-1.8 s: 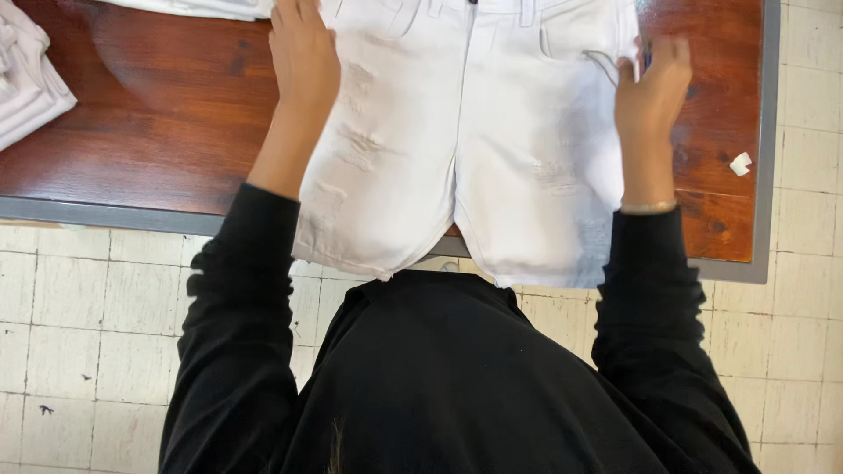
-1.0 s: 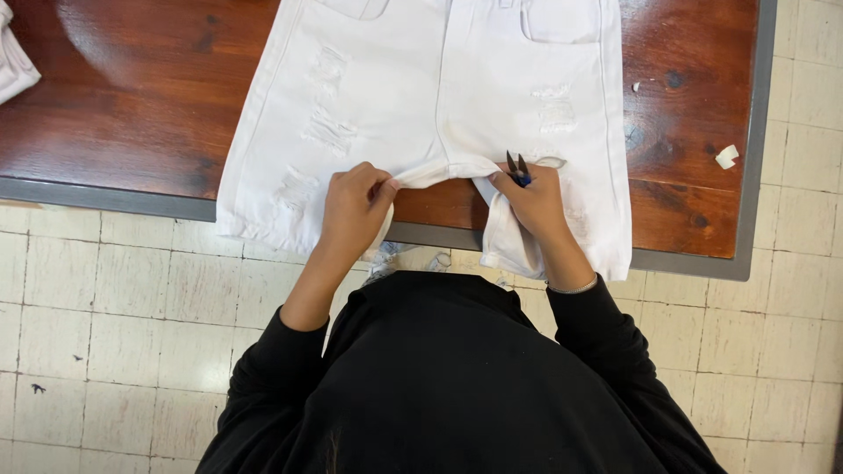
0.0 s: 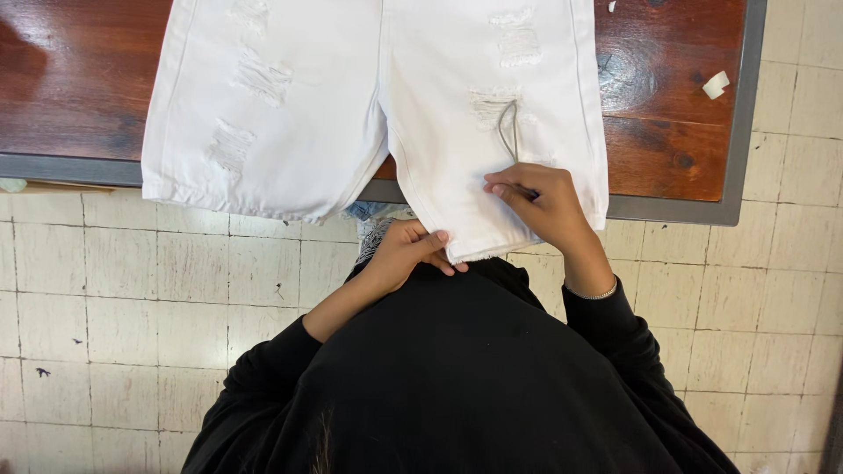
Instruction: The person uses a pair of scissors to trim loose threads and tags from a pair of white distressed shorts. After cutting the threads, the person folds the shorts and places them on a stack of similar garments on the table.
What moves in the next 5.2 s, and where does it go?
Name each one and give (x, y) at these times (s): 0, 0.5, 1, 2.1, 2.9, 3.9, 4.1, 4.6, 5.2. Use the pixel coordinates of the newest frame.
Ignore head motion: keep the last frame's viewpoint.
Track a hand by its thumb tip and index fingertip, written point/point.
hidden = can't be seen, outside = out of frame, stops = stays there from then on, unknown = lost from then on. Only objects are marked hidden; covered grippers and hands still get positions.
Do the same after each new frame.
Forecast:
white distressed denim shorts: (382, 55) (380, 55) (381, 48) (394, 30) (388, 48) (406, 26) (408, 22) (397, 26) (397, 23)
blue-handled thread snips: (522, 192) (505, 245) hidden (507, 233) (635, 256) (609, 231) (621, 202) (579, 218) (607, 199)
left hand: (448, 236)/(462, 236) (451, 234)/(461, 236) (458, 230)/(464, 230) (468, 226)/(473, 207) (450, 242)/(415, 270) (601, 202)/(600, 202) (587, 181)/(574, 192) (572, 176)/(559, 187) (581, 178)/(563, 194)
right hand: (494, 188)/(487, 181) (473, 243)/(472, 230) (507, 217)/(504, 221) (505, 234)/(500, 218) (616, 230)/(614, 229) (594, 210)/(598, 199) (583, 187)/(592, 172) (582, 196)/(580, 194) (604, 208)/(618, 184)

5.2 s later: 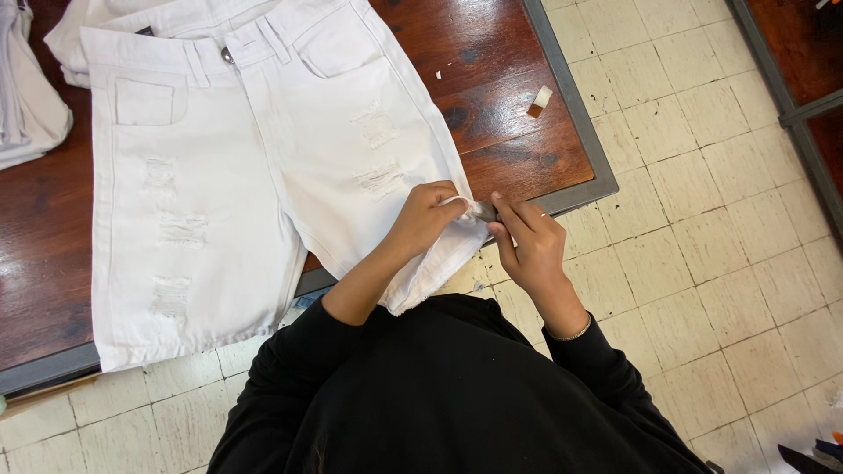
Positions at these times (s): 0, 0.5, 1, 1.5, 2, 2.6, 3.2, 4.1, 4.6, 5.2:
white distressed denim shorts: (267, 151) (266, 150) (265, 151) (262, 162) (302, 155) (261, 191) (233, 194) (307, 253) (173, 349) outside
blue-handled thread snips: (490, 213) (508, 216) (557, 208) (520, 236) (541, 233) (309, 341) (312, 340) (175, 264) (112, 411) outside
left hand: (467, 205)/(459, 222) (465, 204)/(459, 221) (467, 214)/(466, 225) (475, 242)/(484, 224) (400, 333)/(408, 331) (134, 349)/(125, 341) (93, 339)/(98, 342) outside (137, 378)/(144, 364) (185, 422)/(193, 364)
right hand: (491, 221)/(492, 199) (507, 217)/(501, 194) (542, 189)/(536, 194) (508, 219)/(501, 221) (524, 217)/(523, 215) (301, 348)/(292, 341) (296, 351)/(291, 330) (168, 283)/(200, 257) (113, 446)/(117, 429) outside

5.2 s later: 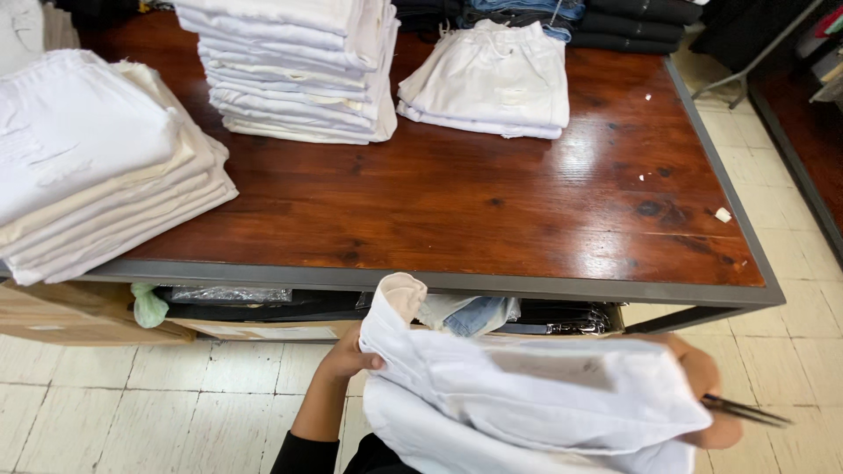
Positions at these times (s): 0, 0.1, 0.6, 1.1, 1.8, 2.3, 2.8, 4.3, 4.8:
white distressed denim shorts: (527, 402) (536, 381) (500, 300) (495, 317) (473, 345) (457, 314) (474, 294) (574, 232) (573, 219)
blue-handled thread snips: (738, 409) (761, 373) (690, 281) (674, 284) (645, 303) (645, 299) (664, 279) (546, 212) (557, 198)
left hand: (385, 367)/(398, 324) (376, 369)/(392, 322) (344, 306)/(309, 272) (315, 327)/(303, 315) (310, 362)/(307, 351) (295, 308)/(292, 310) (320, 267)/(321, 278) (513, 215)/(532, 174) (528, 190)/(527, 185)
right hand: outside (652, 452)/(658, 447) (644, 278)/(664, 277) (635, 288)/(644, 269) (612, 302)/(650, 320) (619, 288)/(640, 318) (639, 268)/(641, 292) (527, 206)/(529, 205) (533, 196)/(535, 196)

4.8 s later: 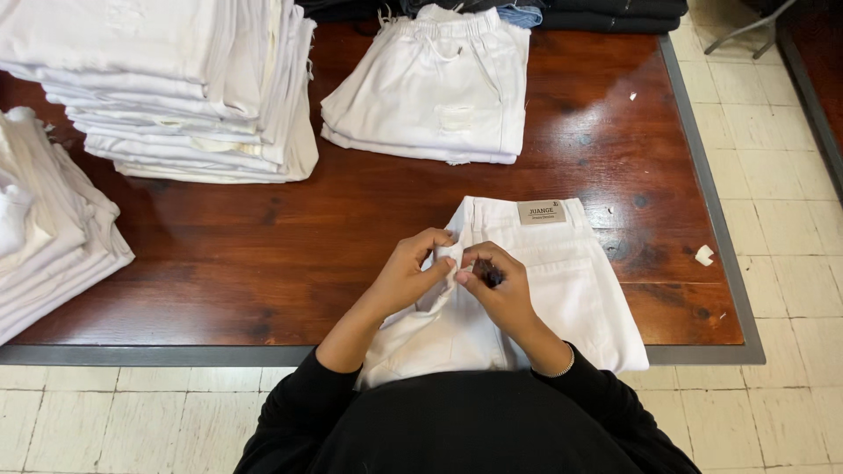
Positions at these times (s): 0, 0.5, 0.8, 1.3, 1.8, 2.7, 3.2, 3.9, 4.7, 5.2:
white distressed denim shorts: (503, 300) (510, 299) (525, 301) (529, 294) (526, 297) (522, 302) stops
blue-handled thread snips: (486, 271) (487, 281) (500, 282) (516, 278) (518, 280) (515, 272) (500, 274) (508, 284) (514, 291) (610, 254)
left hand: (452, 262)/(450, 255) (456, 265)/(469, 260) (486, 281)/(490, 289) (501, 277)/(498, 278) (494, 281)/(493, 281) (488, 283)/(484, 286) (482, 269)/(481, 274) (487, 279)/(480, 286) (486, 281)/(484, 286) (491, 284)/(493, 287)
right hand: (456, 270)/(462, 267) (480, 276)/(480, 282) (484, 274)/(479, 283) (496, 264)/(490, 263) (494, 270)/(494, 269) (501, 263)/(492, 266) (491, 272)/(487, 263) (492, 274)/(487, 287) (492, 275)/(491, 291) (640, 254)/(592, 242)

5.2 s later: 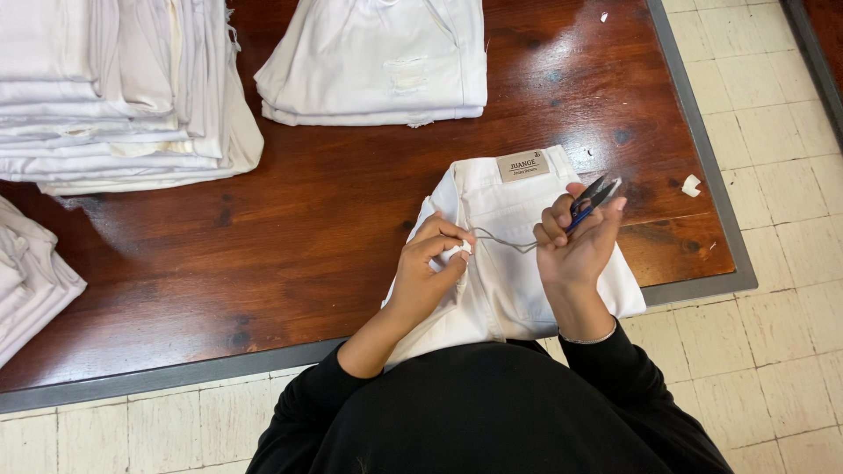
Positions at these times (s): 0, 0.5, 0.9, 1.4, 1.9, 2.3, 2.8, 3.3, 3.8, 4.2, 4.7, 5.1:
white distressed denim shorts: (501, 266) (464, 259) (465, 255) (466, 263) (474, 259) stops
blue-handled thread snips: (591, 201) (559, 200) (587, 188) (536, 149) (480, 188) (498, 185) (513, 181) (503, 184) (497, 188) (492, 175) (489, 169) (497, 178)
left hand: (468, 254)/(471, 257) (330, 181)/(344, 174) (398, 180)/(413, 176) (441, 179)/(449, 167) (462, 169)/(464, 166) (466, 184)/(472, 182) (482, 171)/(494, 171) (479, 178)/(486, 178) (478, 176)/(488, 176) (468, 163)/(473, 163) (475, 163)/(482, 163) (468, 162)/(475, 161)
right hand: (623, 197)/(571, 191) (533, 204)/(529, 190) (571, 193)/(574, 166) (520, 138)/(525, 134) (468, 182)/(476, 188) (487, 177)/(491, 188) (483, 166)/(487, 159) (486, 178)/(491, 179) (486, 184)/(488, 185) (484, 170)/(486, 154) (494, 164)/(489, 195) (480, 173)/(484, 160)

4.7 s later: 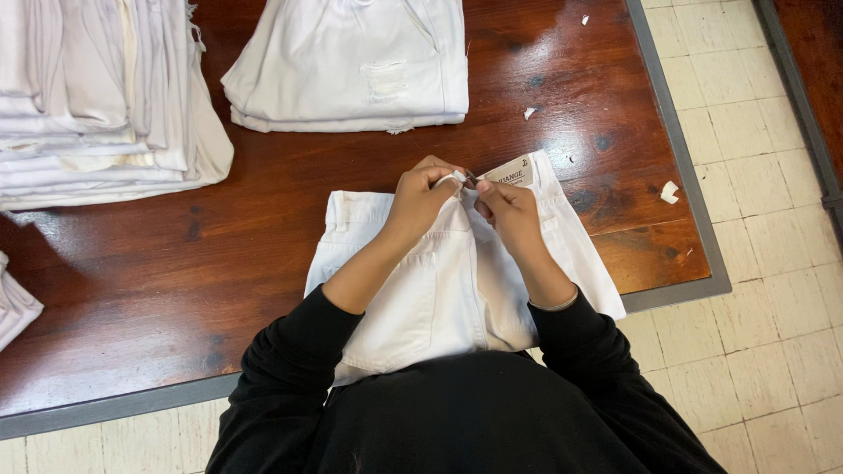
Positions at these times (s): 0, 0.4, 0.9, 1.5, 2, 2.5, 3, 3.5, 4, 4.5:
blue-handled thread snips: (476, 183) (484, 194) (474, 187) (482, 196) (477, 195) (479, 195) (482, 193) (487, 196) (494, 194) (497, 202)
left hand: (461, 179)/(468, 178) (454, 177)/(462, 177) (458, 184)/(464, 184) (452, 178)/(460, 178) (452, 178)/(461, 179) (453, 176)/(460, 178) (460, 183)/(467, 183) (465, 187)/(470, 190) (466, 189)/(472, 192) (474, 200)/(482, 196)
right hand: (481, 178)/(475, 209) (466, 190)/(470, 175) (475, 182)/(474, 212) (470, 191)/(469, 184) (467, 190)/(467, 184) (471, 190)/(470, 183) (473, 187)/(468, 180) (477, 188)/(471, 188) (483, 181)/(476, 184) (481, 186)/(481, 190)

